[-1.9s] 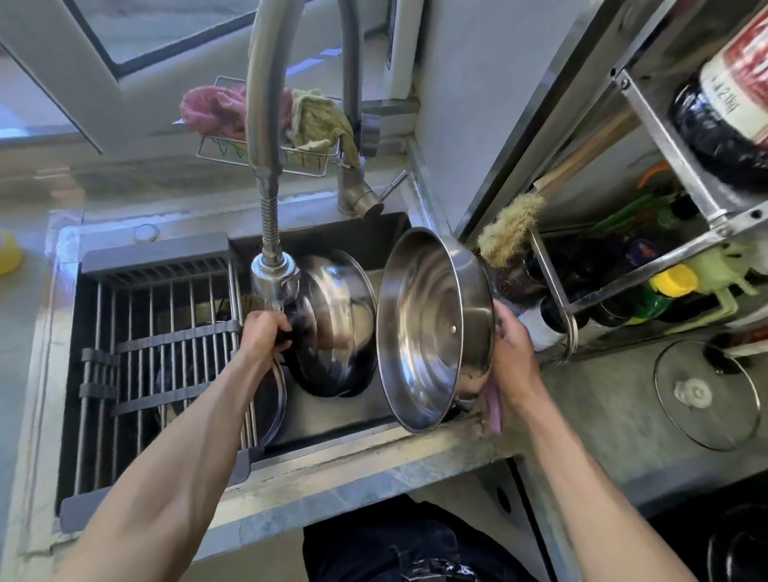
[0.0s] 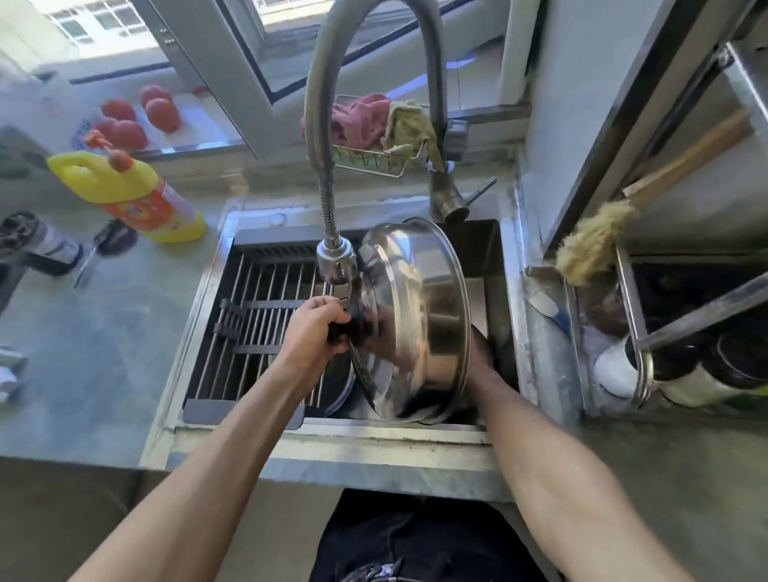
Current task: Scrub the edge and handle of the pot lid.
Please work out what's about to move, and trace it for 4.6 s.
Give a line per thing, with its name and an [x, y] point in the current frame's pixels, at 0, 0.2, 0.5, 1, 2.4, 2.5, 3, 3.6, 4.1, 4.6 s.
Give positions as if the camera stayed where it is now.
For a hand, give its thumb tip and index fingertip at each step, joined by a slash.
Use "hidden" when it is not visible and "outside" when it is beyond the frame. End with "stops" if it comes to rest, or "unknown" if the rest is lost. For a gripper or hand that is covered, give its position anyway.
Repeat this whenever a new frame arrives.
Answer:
steel pot lid with black knob: [406, 322] [410, 326] [416, 329] [419, 330] [382, 318] [385, 316] [390, 314] [375, 329] [381, 323] [382, 321]
purple-handled steel wool scrubber: hidden hidden [507, 392] [505, 389] [494, 209] [494, 209] [478, 210] [496, 252] [482, 241] [479, 247]
left hand: [344, 322]/[343, 310] [356, 318]/[350, 308] [375, 307]/[362, 297] [334, 303]/[339, 306] [329, 283]/[344, 304] [333, 281]/[347, 302] [335, 283]/[347, 301] [324, 286]/[342, 305] [332, 286]/[350, 302] [333, 274]/[349, 299]

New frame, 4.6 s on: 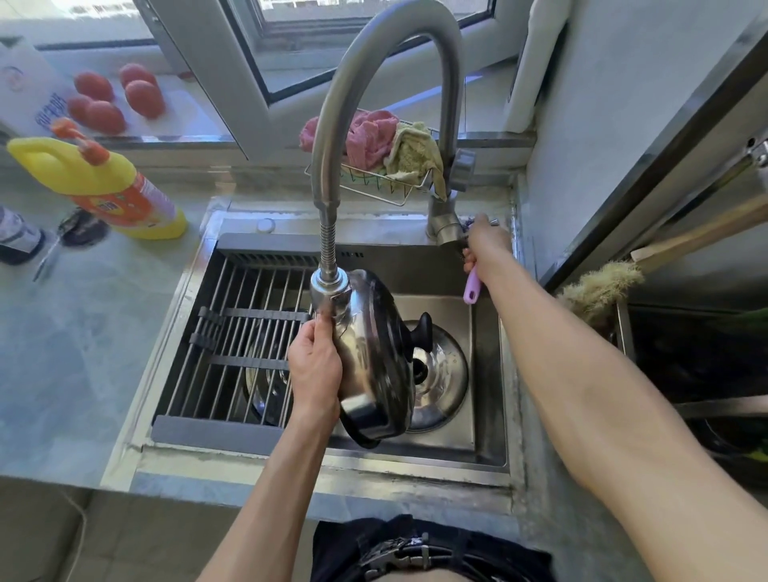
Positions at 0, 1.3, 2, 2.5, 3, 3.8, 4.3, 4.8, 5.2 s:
steel pot lid with black knob: [374, 356] [344, 380] [325, 386] [332, 373] [328, 379] [347, 373] [335, 387] [337, 381] [333, 381]
purple-handled steel wool scrubber: [474, 276] [387, 323] [372, 342] [394, 322] [377, 335] [407, 314] [379, 344] [395, 328] [381, 336]
left hand: [326, 304]/[342, 331] [314, 344]/[327, 365] [329, 362]/[338, 343] [328, 380]/[339, 355] [328, 379]/[323, 368] [338, 384]/[351, 361] [333, 378]/[339, 345] [335, 383]/[344, 350] [333, 382]/[340, 330]
right hand: [479, 218]/[466, 239] [369, 317]/[356, 307] [351, 340]/[343, 336] [375, 315]/[360, 310] [360, 342]/[342, 334] [394, 315]/[383, 315] [363, 351]/[347, 338] [379, 328]/[369, 319] [365, 340]/[351, 328]

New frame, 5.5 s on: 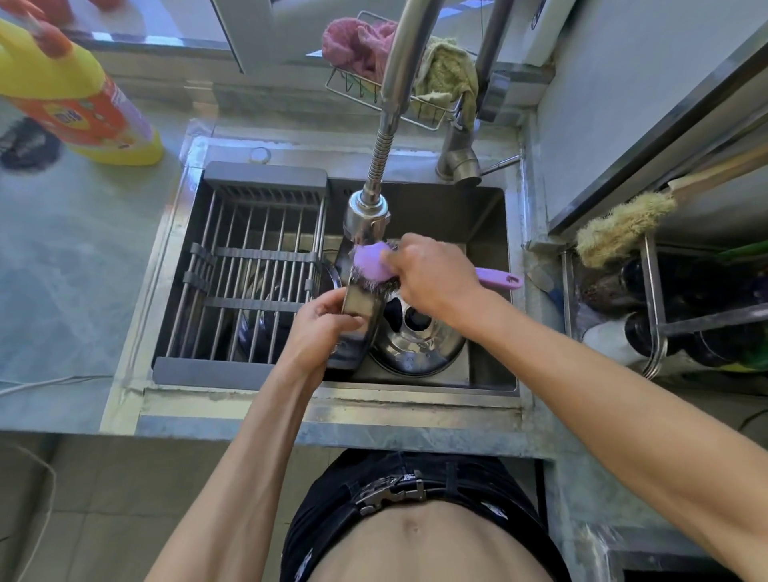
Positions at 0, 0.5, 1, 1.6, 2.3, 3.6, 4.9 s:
left hand: [363, 331]/[370, 302] [359, 324]/[368, 279] [362, 292]/[359, 288] [354, 293]/[360, 320] [354, 301]/[367, 279] [349, 326]/[363, 296] [345, 343]/[357, 325]

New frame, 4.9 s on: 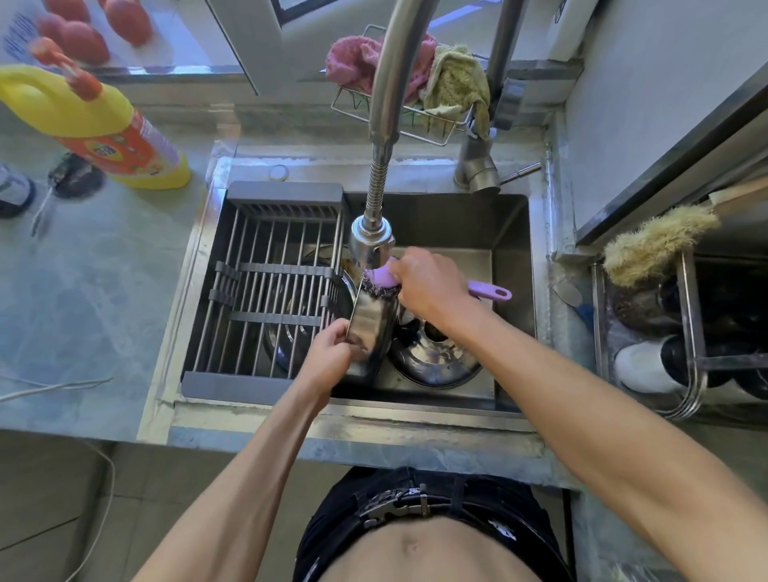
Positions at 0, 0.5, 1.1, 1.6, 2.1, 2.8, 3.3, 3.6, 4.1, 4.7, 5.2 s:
steel pot lid with black knob: [370, 326] [372, 332] [367, 332] [381, 322] [386, 328] [369, 310] [364, 293] [371, 281] [368, 309] [399, 316] [376, 307]
purple-handled steel wool scrubber: [422, 281] [421, 291] [418, 295] [450, 296] [409, 295] [444, 241] [451, 301] [434, 333] [410, 292] [442, 210] [406, 277]
left hand: [357, 362]/[369, 344] [368, 342]/[372, 324] [368, 322]/[378, 301] [324, 287]/[333, 303] [334, 283]/[358, 317] [288, 286]/[322, 297] [277, 295]/[325, 287] [296, 281]/[332, 281] [315, 276]/[350, 309] [326, 270]/[350, 299] [315, 271]/[341, 289]
right hand: [412, 281]/[406, 278] [410, 293]/[401, 287] [406, 297]/[399, 297] [428, 282]/[420, 274] [401, 308]/[369, 288] [420, 233]/[412, 230] [449, 303]/[447, 296] [439, 336]/[434, 331] [401, 278]/[377, 263] [443, 205]/[433, 209] [387, 271]/[380, 273]

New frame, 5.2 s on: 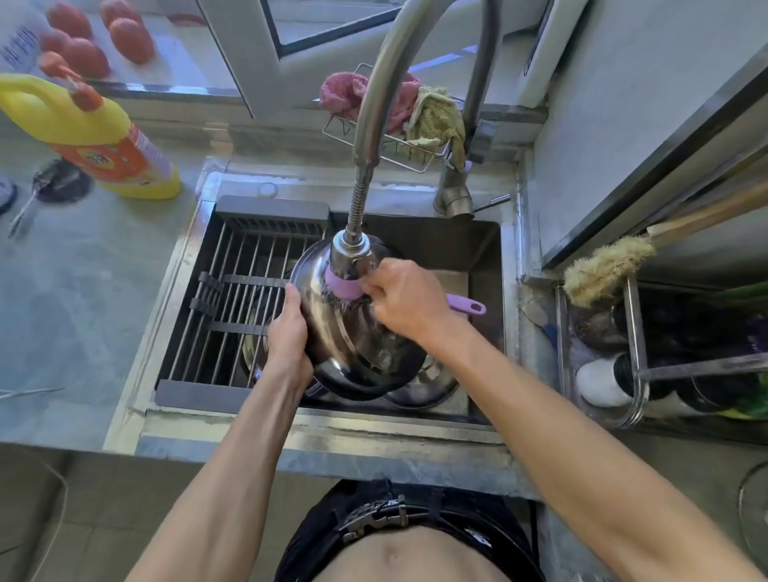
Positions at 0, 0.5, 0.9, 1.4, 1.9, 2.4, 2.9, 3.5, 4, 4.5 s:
steel pot lid with black knob: [358, 319] [364, 330] [367, 321] [350, 311] [358, 323] [354, 319] [356, 322] [338, 306] [359, 317] [361, 311]
purple-handled steel wool scrubber: [386, 292] [391, 294] [445, 288] [408, 355] [429, 277] [433, 289] [402, 323] [432, 302] [421, 301] [443, 307]
left hand: [300, 283]/[324, 301] [306, 291]/[332, 318] [292, 300]/[326, 309] [283, 306]/[315, 309] [280, 305]/[319, 313] [279, 304]/[314, 308] [311, 295]/[339, 314] [255, 307]/[295, 303] [304, 300]/[335, 316] [304, 295]/[333, 310]
right hand: [369, 284]/[362, 287] [378, 288]/[360, 282] [438, 282]/[432, 293] [397, 342]/[387, 334] [418, 267]/[412, 265] [432, 290]/[429, 297] [391, 316]/[383, 311] [430, 302]/[430, 311] [410, 295]/[402, 292] [438, 294]/[432, 294]

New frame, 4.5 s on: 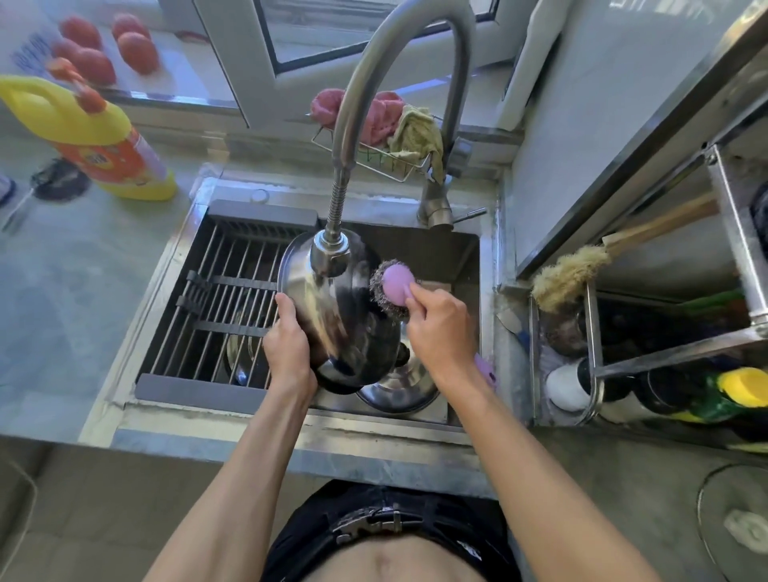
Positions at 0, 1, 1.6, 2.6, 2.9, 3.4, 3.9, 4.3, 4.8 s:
steel pot lid with black knob: [340, 310] [383, 304] [357, 294] [368, 302] [371, 302] [367, 299] [371, 307] [344, 297] [343, 283]
purple-handled steel wool scrubber: [418, 307] [470, 357] [446, 342] [374, 366] [398, 289] [392, 305] [410, 300] [403, 353] [348, 357]
left hand: [285, 291]/[313, 308] [400, 388]/[387, 380] [331, 358]/[322, 347] [325, 333]/[316, 325] [307, 325]/[313, 322] [311, 337]/[308, 334] [318, 343]/[304, 338] [290, 338]/[281, 338] [301, 345]/[275, 322]
right hand: [413, 294]/[408, 295] [440, 337]/[467, 333] [422, 327]/[449, 321] [365, 367]/[358, 367] [392, 292]/[382, 282] [392, 308]/[382, 301] [409, 304]/[402, 297] [403, 359]/[402, 365] [356, 361]/[342, 359]

